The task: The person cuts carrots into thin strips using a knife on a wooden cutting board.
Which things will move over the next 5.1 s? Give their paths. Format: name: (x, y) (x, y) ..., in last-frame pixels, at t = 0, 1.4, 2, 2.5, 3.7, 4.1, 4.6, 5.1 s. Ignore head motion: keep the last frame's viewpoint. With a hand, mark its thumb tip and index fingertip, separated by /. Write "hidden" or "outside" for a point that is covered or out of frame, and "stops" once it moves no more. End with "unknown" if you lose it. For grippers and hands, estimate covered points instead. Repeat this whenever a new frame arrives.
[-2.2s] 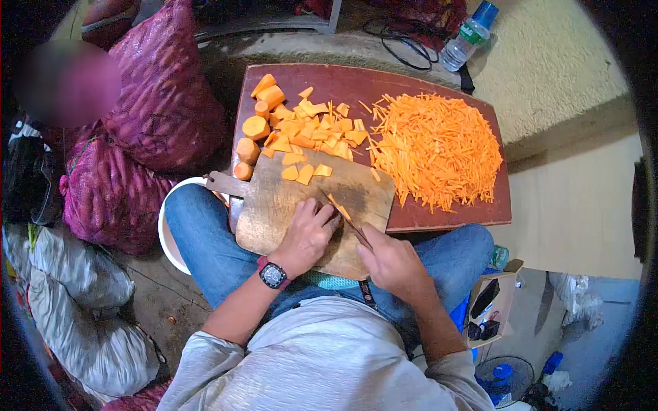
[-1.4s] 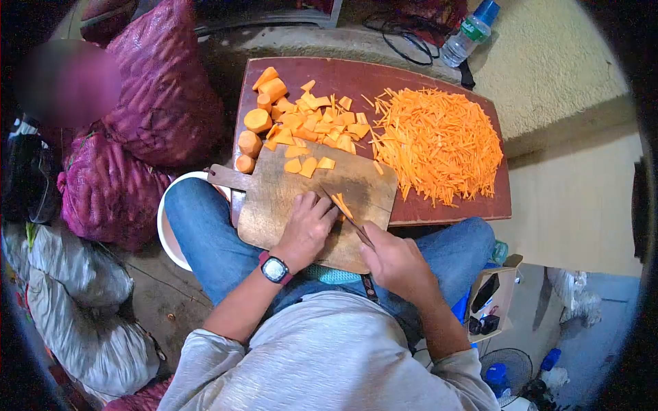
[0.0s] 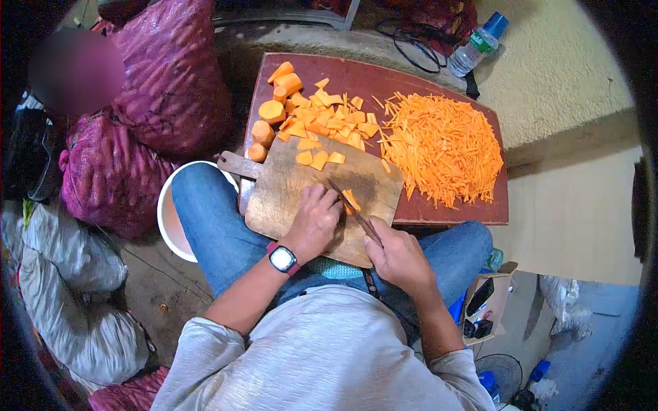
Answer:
kitchen knife with patterned blade: (356, 213) (356, 216) (366, 210) (398, 190) (439, 148) (427, 164) (422, 159) (416, 160)
left hand: (335, 217)/(339, 206) (335, 219)/(337, 208) (339, 209)/(335, 207) (329, 206)/(327, 202) (394, 163)/(402, 152) (419, 149)/(421, 119) (377, 107)/(372, 97) (357, 125)/(365, 111)
right hand: (367, 240)/(371, 230) (360, 236)/(366, 223) (375, 231)/(373, 224) (406, 208)/(406, 201) (440, 168)/(442, 158) (423, 193)/(429, 169) (424, 188)/(428, 172) (420, 182)/(420, 163)

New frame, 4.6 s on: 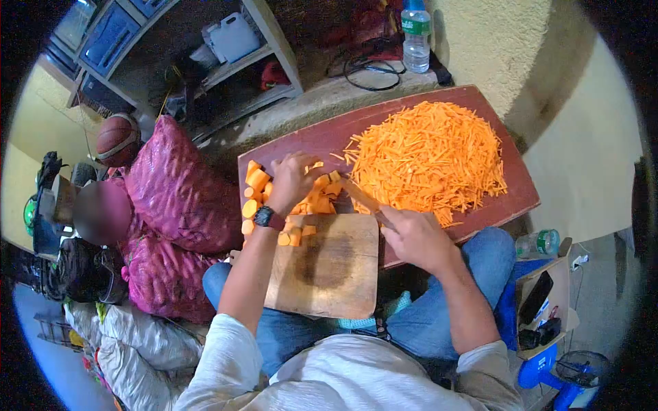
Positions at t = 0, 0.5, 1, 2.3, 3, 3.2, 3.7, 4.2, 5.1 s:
kitchen knife with patterned blade: (369, 202) (370, 204) (378, 204) (369, 234) (357, 247) (351, 261) (365, 228) (370, 233) (358, 283)
stack of carrot slices: (316, 165) (319, 168) (317, 174) (323, 260) stops
left hand: (322, 170)/(317, 161) (324, 189)/(325, 173) (319, 178)/(324, 167) (319, 279)/(321, 264) (322, 276)/(319, 267) (322, 277)/(321, 265) (321, 277)/(321, 265) (322, 273)/(319, 266) (324, 280)/(321, 265)
right hand: (383, 230)/(382, 211) (381, 224)/(377, 204) (383, 217)/(377, 201) (378, 262)/(379, 244) (369, 272)/(368, 251) (364, 284)/(364, 261) (382, 256)/(378, 232) (380, 260)/(381, 241) (368, 304)/(365, 277)

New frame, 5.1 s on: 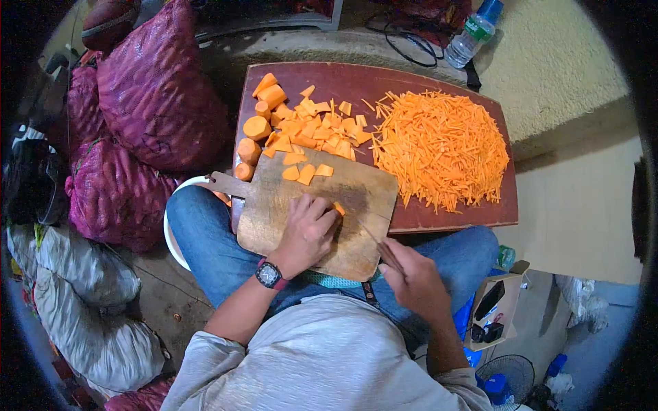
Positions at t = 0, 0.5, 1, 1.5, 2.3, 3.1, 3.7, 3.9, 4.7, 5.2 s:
kitchen knife with patterned blade: (378, 245) (350, 226) (350, 229) (349, 227) (347, 229) (356, 225) (444, 170) (424, 159) (413, 162) (405, 187)
left hand: (330, 231)/(335, 214) (330, 236)/(336, 215) (328, 235)/(333, 213) (328, 236)/(332, 215) (327, 231)/(330, 214) (323, 222)/(324, 215) (321, 221)/(319, 219) (322, 219)/(319, 217) (390, 119)/(389, 106) (282, 222)/(278, 212)
right hand: (385, 269)/(387, 240) (364, 268)/(366, 240) (365, 267)/(365, 247) (363, 262)/(364, 242) (361, 261)/(362, 244) (370, 260)/(370, 236) (446, 196)/(448, 180) (430, 185)/(433, 166) (419, 197)/(425, 173) (403, 203)/(408, 176)

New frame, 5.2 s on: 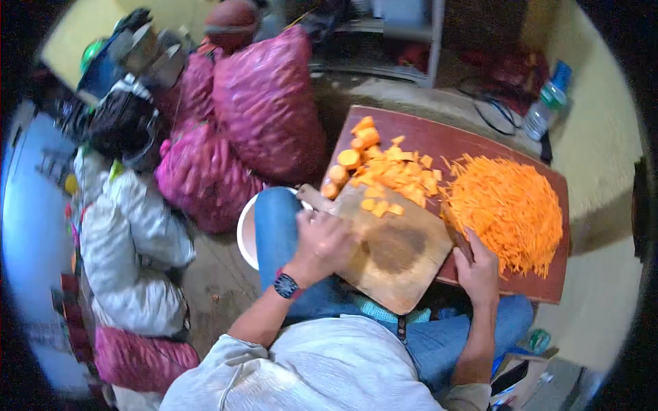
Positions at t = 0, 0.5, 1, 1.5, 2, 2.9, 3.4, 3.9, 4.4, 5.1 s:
kitchen knife with patterned blade: (459, 237) (456, 232) (435, 246) (427, 251) (427, 251) (426, 251) (425, 247) stops
white bowl of peeled carrots: (267, 230) (272, 231) (272, 240) (261, 251) (255, 259) (259, 255) (262, 247) stops
left hand: (349, 238)/(349, 228) (270, 260)/(260, 259) (261, 274)/(254, 271) (268, 294)/(256, 285) (255, 258)/(271, 253) (267, 245)/(285, 245) (311, 216)/(303, 205) (401, 177)/(400, 162) (400, 158)/(403, 152) (379, 227)/(386, 215)
right hand: (454, 252)/(463, 228) (453, 256)/(465, 238) (436, 273)/(446, 251) (422, 283)/(434, 260) (418, 286)/(431, 263) (417, 286)/(428, 260) (415, 286)/(428, 261) (423, 271)/(433, 252) (422, 278)/(431, 261) (424, 286)/(430, 255)

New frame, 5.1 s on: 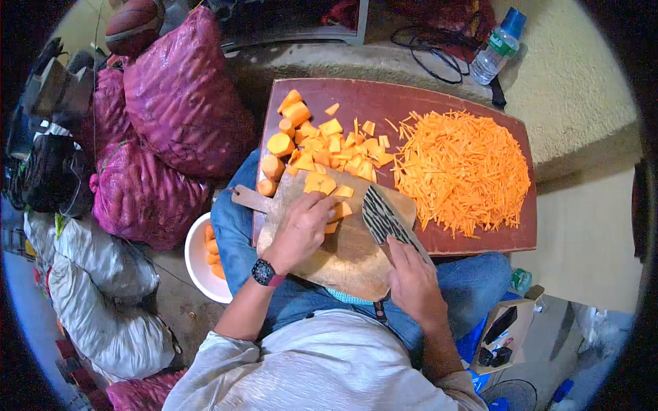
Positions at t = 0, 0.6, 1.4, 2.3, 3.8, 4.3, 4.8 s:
kitchen knife with patterned blade: (386, 224) (388, 238) (380, 246) (380, 253) (367, 247) (363, 241) (362, 244)
stack of carrot slices: (340, 211) (342, 210) (363, 246) (357, 222) (359, 232) (356, 230) (354, 229)
left hand: (330, 218)/(335, 203) (328, 222)/(332, 208) (353, 262)/(359, 242) (356, 247)/(357, 233) (344, 246)/(355, 230) stops
right hand: (394, 271)/(393, 238) (400, 269)/(403, 246) (394, 277)/(393, 254) (384, 280)/(387, 254) (373, 280)/(375, 259) (371, 275)/(373, 254) (369, 276)/(370, 257)

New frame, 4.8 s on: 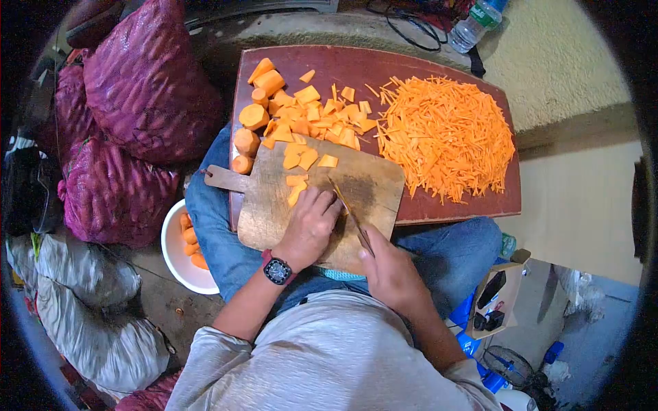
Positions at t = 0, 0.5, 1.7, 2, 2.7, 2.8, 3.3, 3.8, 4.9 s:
kitchen knife with patterned blade: (353, 217) (356, 223) (349, 216) (351, 212) (421, 189) (401, 195) (370, 223) (381, 223) (375, 228)
flat carrot slices: (296, 191) (296, 191) (296, 191) (296, 191) (298, 192) (298, 190) (315, 201) (323, 178) (337, 197)
left hand: (331, 221)/(339, 201) (330, 220)/(336, 202) (331, 229)/(334, 204) (331, 228)/(334, 205) (300, 205)/(296, 183) (300, 204)/(297, 182) (306, 190)/(302, 174) (314, 192)/(319, 181) (326, 211)/(333, 197)
right hand: (364, 251)/(362, 230) (367, 254)/(364, 235) (364, 246)/(360, 227) (367, 243)/(363, 224) (425, 215)/(424, 199) (415, 225)/(414, 204) (379, 253)/(377, 231) (388, 255)/(389, 230) (382, 255)/(381, 232)

